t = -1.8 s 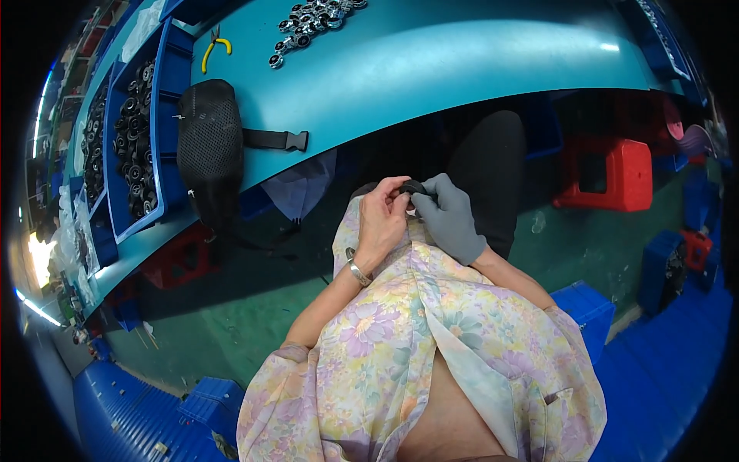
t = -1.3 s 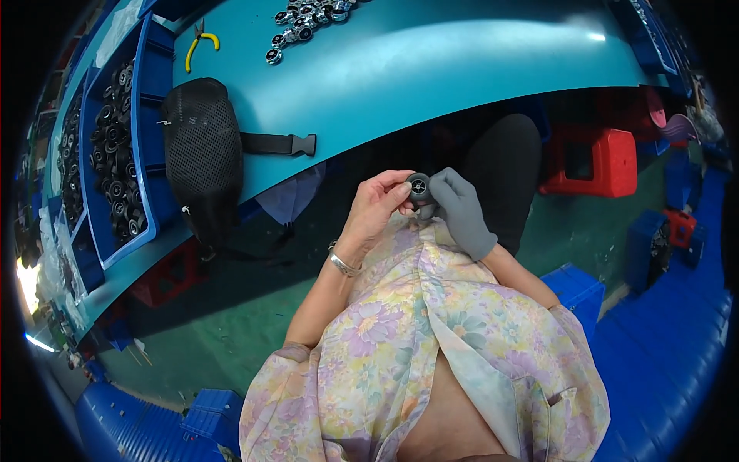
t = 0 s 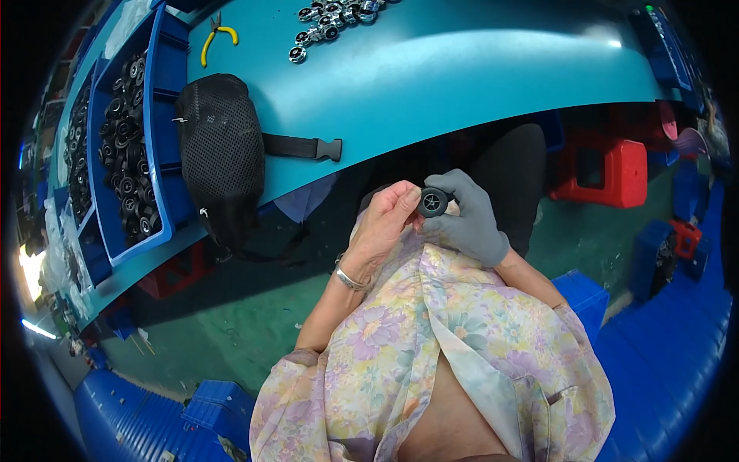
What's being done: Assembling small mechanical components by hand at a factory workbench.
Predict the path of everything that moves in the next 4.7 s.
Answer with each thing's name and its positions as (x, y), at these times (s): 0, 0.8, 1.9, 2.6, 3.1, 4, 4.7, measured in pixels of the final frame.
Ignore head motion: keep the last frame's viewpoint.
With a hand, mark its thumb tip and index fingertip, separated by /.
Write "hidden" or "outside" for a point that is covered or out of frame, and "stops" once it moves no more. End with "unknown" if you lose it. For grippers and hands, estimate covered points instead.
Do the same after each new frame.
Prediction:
black toy wheel with chrome hub: (432, 202) (445, 185) (403, 200) hidden hidden hidden hidden
black rubber tire: hidden hidden hidden hidden hidden (387, 135) (354, 134)
left hand: (417, 189)/(427, 203) (455, 201)/(443, 161) (416, 216)/(368, 182) (448, 131)/(445, 106) (438, 123)/(432, 101) (408, 123)/(393, 126) (317, 117)/(371, 122)
right hand: (427, 225)/(430, 188) (465, 182)/(438, 194) (460, 198)/(437, 192) (523, 61)/(520, 54) outside (429, 107)/(413, 114) (404, 16)/(405, 4)

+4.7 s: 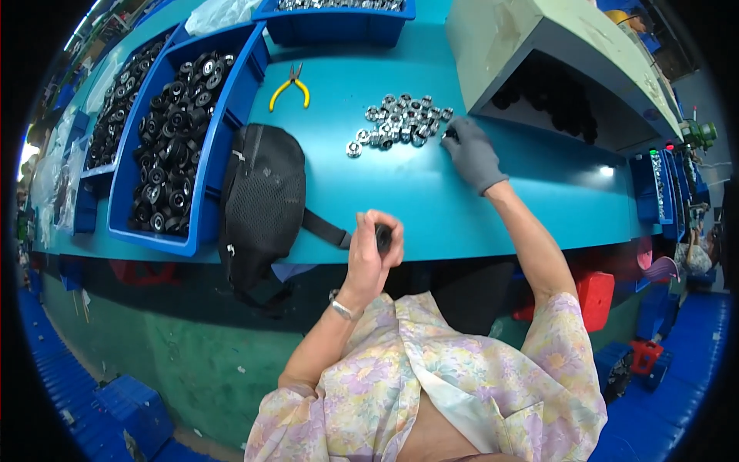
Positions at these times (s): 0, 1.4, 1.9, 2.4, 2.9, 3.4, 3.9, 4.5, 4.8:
black rubber tire: (382, 238) (440, 280) (455, 295) (451, 270) (455, 265) (446, 278) (446, 285) (438, 278) (432, 282)
chrome wheel hub: (448, 134) (451, 288) (460, 303) (454, 272) (457, 271) (450, 284) (446, 291) (439, 282) (432, 286)
left hand: (360, 214)/(397, 232) (445, 288)/(444, 263) (454, 305)/(451, 277) (446, 269)/(445, 259) (448, 273)/(447, 254) (444, 287)/(442, 266) (436, 289)/(443, 271) (429, 282)/(430, 268) (425, 286)/(426, 273)
right hand: (448, 141)/(452, 130) (446, 295)/(455, 281) (450, 304)/(456, 285) (450, 271)/(452, 267) (458, 269)/(458, 260) (452, 285)/(451, 269) (444, 290)/(444, 277) (442, 283)/(439, 275) (435, 289)/(437, 279)

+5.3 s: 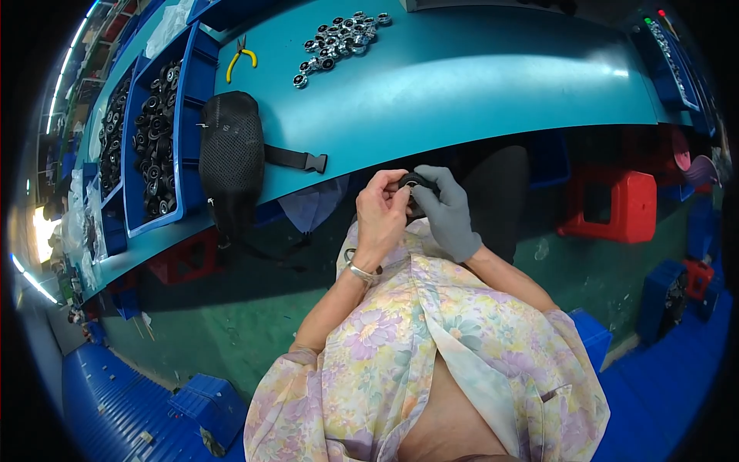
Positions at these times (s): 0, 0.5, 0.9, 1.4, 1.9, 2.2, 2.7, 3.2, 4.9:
black rubber tire: (415, 185) (420, 198) (419, 193) (420, 200) (425, 210) (423, 203) (431, 215) (393, 219) hidden
chrome wheel hub: (411, 186) (418, 199) (416, 197) (418, 200) (425, 210) (426, 206) (431, 215) (395, 218) hidden
left hand: (407, 190)/(409, 177) (414, 198)/(413, 187) (413, 196)/(411, 182) (410, 195)/(416, 196) (411, 197)/(423, 206) (422, 210)/(414, 200) (446, 239)/(421, 181) (408, 229)/(377, 186) (420, 140)/(417, 129)
right hand: (415, 194)/(417, 175) (413, 215)/(413, 186) (423, 202)/(424, 182) (423, 219)/(420, 179) (422, 234)/(423, 196) (423, 227)/(426, 180) (443, 206)/(415, 209) (444, 195)/(398, 209) outside

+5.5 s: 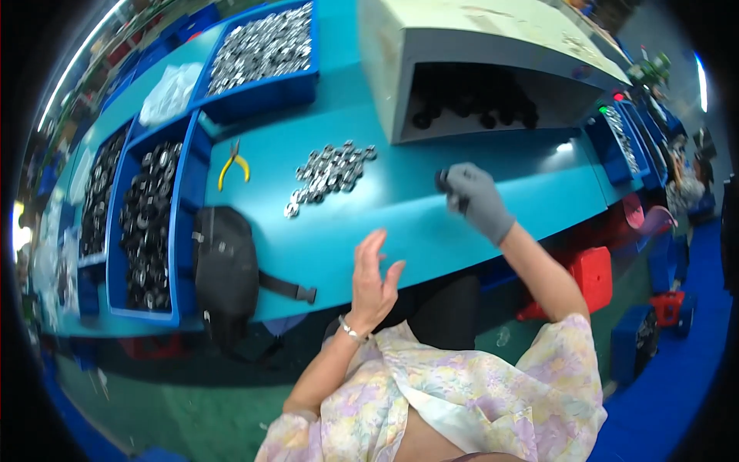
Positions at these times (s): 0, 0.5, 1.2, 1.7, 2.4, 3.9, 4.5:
black rubber tire: (445, 180) (406, 212) (343, 264) (342, 265) (375, 279) (385, 307) (379, 323)
chrome wheel hub: hidden hidden (368, 187) (359, 251) (385, 281) hidden hidden
left hand: (401, 264)/(387, 237) (345, 271)/(354, 282) (342, 261)/(341, 243) (338, 269)/(338, 249) (385, 284)/(378, 272) (388, 313)/(382, 302) (379, 329)/(377, 317)
right hand: (452, 175)/(450, 179) (389, 238)/(386, 237) (372, 199)/(369, 184) (363, 261)/(353, 244) (388, 292)/(385, 280) (393, 311)/(392, 310) (382, 322)/(386, 321)

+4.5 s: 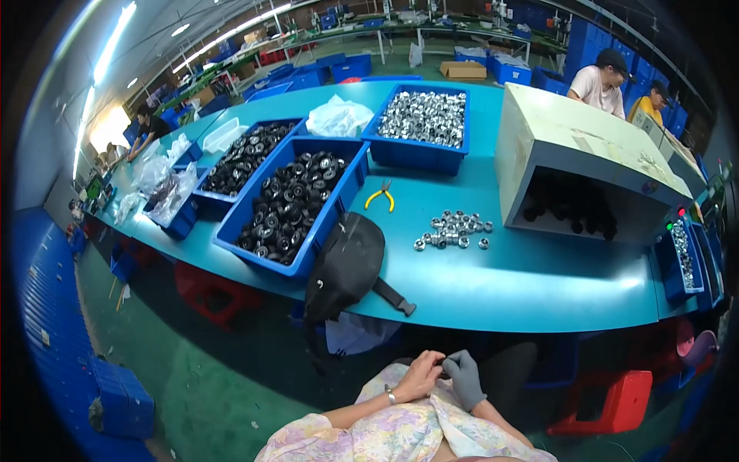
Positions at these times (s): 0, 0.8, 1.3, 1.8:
left hand: (440, 368)/(442, 358) (441, 362)/(438, 356) (427, 367)/(426, 361) (431, 361)/(429, 353)
right hand: (445, 363)/(448, 364) (446, 359)/(446, 364) (433, 361)/(433, 364) (436, 356)/(437, 358)

